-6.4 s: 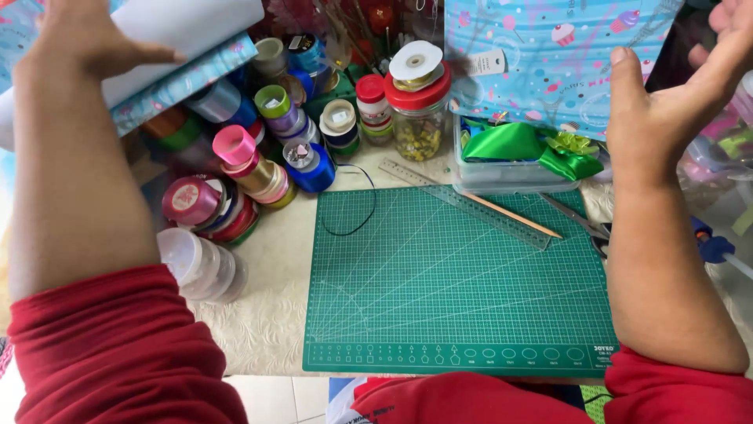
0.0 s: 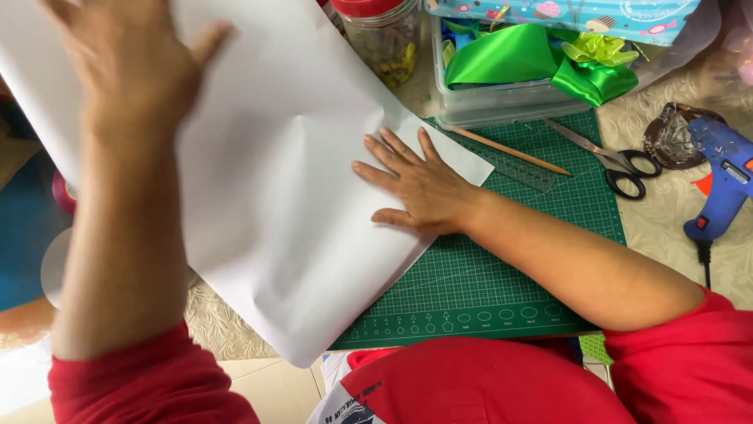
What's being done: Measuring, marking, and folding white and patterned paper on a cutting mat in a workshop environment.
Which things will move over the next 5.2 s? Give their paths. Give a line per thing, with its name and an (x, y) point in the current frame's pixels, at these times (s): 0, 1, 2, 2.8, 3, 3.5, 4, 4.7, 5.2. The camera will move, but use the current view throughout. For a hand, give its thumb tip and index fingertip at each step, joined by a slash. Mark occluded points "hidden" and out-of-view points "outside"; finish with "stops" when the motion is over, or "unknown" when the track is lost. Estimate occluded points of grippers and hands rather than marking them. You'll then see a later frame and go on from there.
large white paper sheet with blue patterned back: (253, 153) (233, 135) stops
clear plastic ruler: (500, 165) (500, 165) (497, 161) (546, 216) (542, 209) (563, 220) (534, 233) (529, 231) (543, 240)
wooden pencil: (509, 151) (506, 149) (519, 150) (589, 225) (567, 205) (622, 245) (591, 252) (595, 266) (616, 204)
right hand: (374, 216)/(354, 164) (520, 159)/(506, 143) (523, 165)/(518, 149) (586, 255)/(598, 232) (564, 238)/(571, 202) (605, 281)/(610, 249) (587, 282)/(584, 255) (580, 277)/(576, 245) (625, 182)/(576, 191)

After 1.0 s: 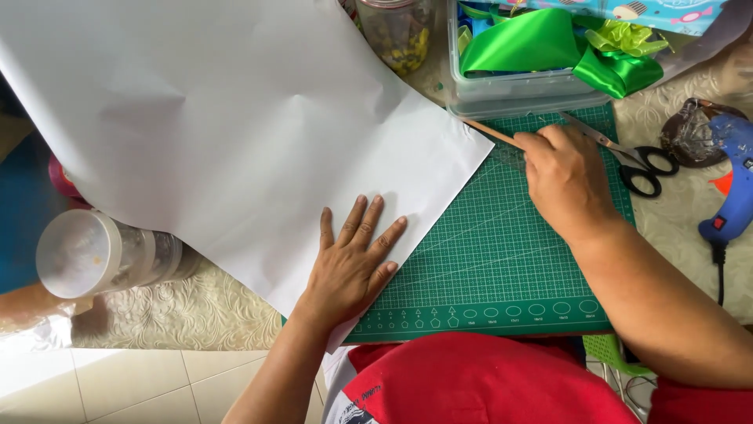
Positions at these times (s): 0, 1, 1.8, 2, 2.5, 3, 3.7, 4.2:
clear plastic ruler: (500, 160) (507, 156) (555, 214) (552, 206) (571, 218) (541, 231) (538, 228) (553, 239)
wooden pencil: (518, 144) (533, 145) (600, 224) (579, 203) (633, 246) (601, 252) (605, 266) (635, 204)
left hand: (398, 261)/(405, 218) (454, 204)/(466, 154) (450, 207)/(463, 158) (451, 206)/(463, 157) (450, 209)/(452, 167) (446, 203)/(456, 191) (439, 201)/(461, 184) (443, 201)/(465, 185)
right hand: (531, 154)/(517, 138) (534, 161)/(530, 144) (595, 254)/(608, 231) (573, 236)/(582, 200) (612, 281)/(619, 249) (594, 282)/(592, 255) (588, 277)/(585, 244) (644, 180)/(590, 189)

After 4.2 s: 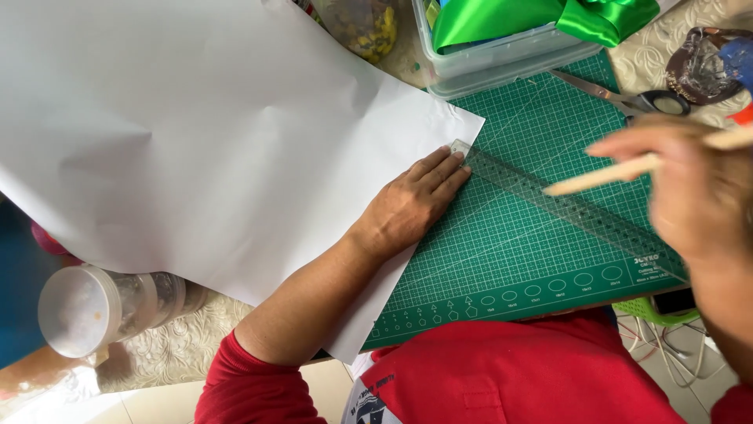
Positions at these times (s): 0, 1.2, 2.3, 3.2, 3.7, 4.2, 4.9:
clear plastic ruler: (571, 210) (555, 205) (555, 202) (567, 213) (529, 271) (518, 302) (513, 300)
wooden pencil: (659, 161) (562, 105) (559, 107) (607, 240) (576, 263) (547, 278) (551, 285)
left hand: (446, 190)/(466, 169) (448, 187)/(470, 166) (450, 186)/(470, 164) (395, 335)/(385, 283) (405, 313)/(401, 274) (417, 298)/(411, 259) (353, 346)/(375, 318)
right hand: (664, 132)/(604, 151) (481, 128)/(480, 125) (485, 122)/(480, 122) (574, 228)/(579, 210) (534, 284)/(544, 266) (513, 318)/(520, 293) (527, 319)/(525, 300)

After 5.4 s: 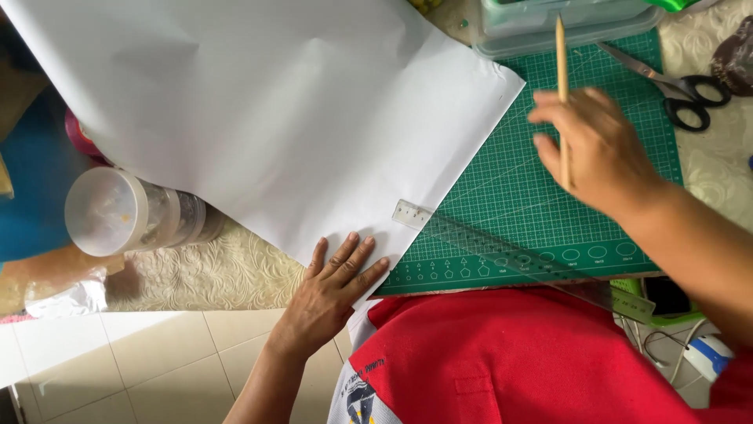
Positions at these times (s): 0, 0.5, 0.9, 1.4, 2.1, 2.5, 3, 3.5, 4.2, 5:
large white paper sheet with blue patterned back: (265, 94) (260, 90) (261, 90) (271, 94) (278, 114) stops
clear plastic ruler: (524, 261) (524, 261) (524, 261) (524, 261) (519, 259) (535, 276) (538, 281) (537, 281) (543, 280) (542, 285)
wooden pencil: (564, 102) (524, 93) (540, 103) (557, 50) (564, 272) (602, 291) (609, 299) (611, 303) (605, 300) (677, 314)
left hand: (345, 284)/(385, 260) (344, 287)/(386, 263) (344, 290)/(384, 269) (374, 298)/(408, 262) (409, 267)/(416, 223) (429, 256)/(444, 229) (429, 262)/(445, 238) (428, 266)/(449, 239) (429, 267)/(451, 241) (424, 262)/(450, 240)
right hand: (533, 140)/(534, 121) (514, 107)/(506, 99) (506, 113)/(514, 105) (518, 65)/(532, 42) (538, 282)/(536, 268) (569, 305)/(571, 295) (570, 311)/(569, 295) (574, 319)/(572, 295) (579, 322)/(571, 300) (639, 314)/(623, 270)

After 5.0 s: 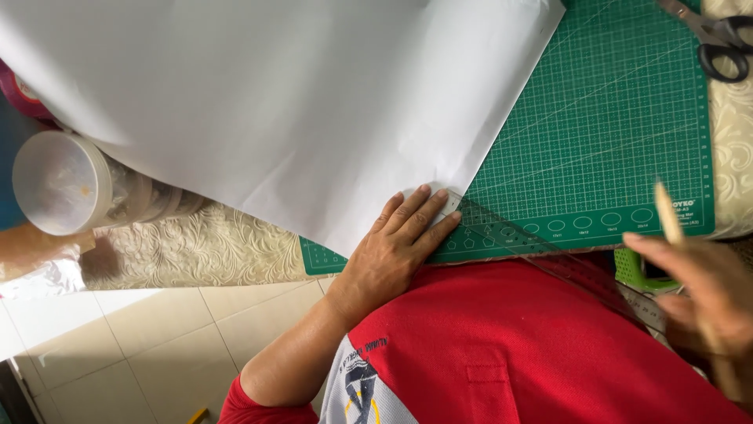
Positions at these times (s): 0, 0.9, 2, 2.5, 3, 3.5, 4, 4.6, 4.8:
clear plastic ruler: (553, 259) (571, 265) (565, 262) (559, 263) (526, 134) (493, 116) (465, 140) (433, 158) (465, 155)
wooden pencil: (697, 289) (556, 146) (551, 161) (668, 324) (647, 200) (510, 203) (540, 167) (531, 156) (533, 152)
left hand: (427, 237)/(456, 213) (433, 233)/(464, 213) (435, 232)/(465, 212) (431, 233)/(447, 213) (437, 229)/(436, 188) (460, 166)/(455, 105) (466, 179)/(468, 94) (424, 216)/(453, 103) (444, 215)/(483, 89)
right hand: (654, 288)/(641, 243) (476, 171)/(474, 174) (477, 172)/(471, 174) (593, 291)/(616, 270) (587, 168)/(605, 160) (489, 190)/(488, 164) (505, 139)/(494, 122) (496, 135)/(497, 113) (507, 122)/(506, 107)

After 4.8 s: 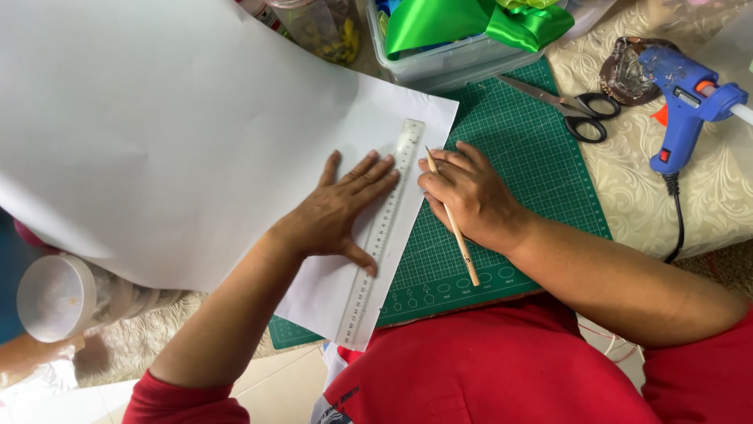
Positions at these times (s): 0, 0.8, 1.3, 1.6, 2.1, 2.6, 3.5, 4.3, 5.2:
large white paper sheet with blue patterned back: (200, 144) (201, 144) (195, 153) (197, 151) (190, 163) (193, 173) (200, 162) stops
clear plastic ruler: (381, 231) (390, 226) (383, 231) (383, 231) (383, 231) (378, 239) (382, 219) (383, 213) (384, 212)
wooden pencil: (452, 216) (476, 132) (463, 128) (465, 129) (453, 139) (454, 135) (471, 136) stops
left hand: (378, 281)/(398, 172) (386, 270)/(412, 163) (230, 237)/(170, 234) (184, 274)/(96, 294) (158, 294)/(49, 342) (379, 250)/(389, 165) (388, 252)/(410, 145) (391, 247)/(413, 140) (390, 247)/(413, 140)
right hand: (427, 193)/(421, 183) (455, 119)/(457, 104) (451, 107)/(456, 107) (450, 108)/(457, 110) (437, 116)/(442, 116) (439, 120)/(438, 113) (442, 126)/(443, 112) (441, 126)/(443, 113) (436, 125)/(442, 112)

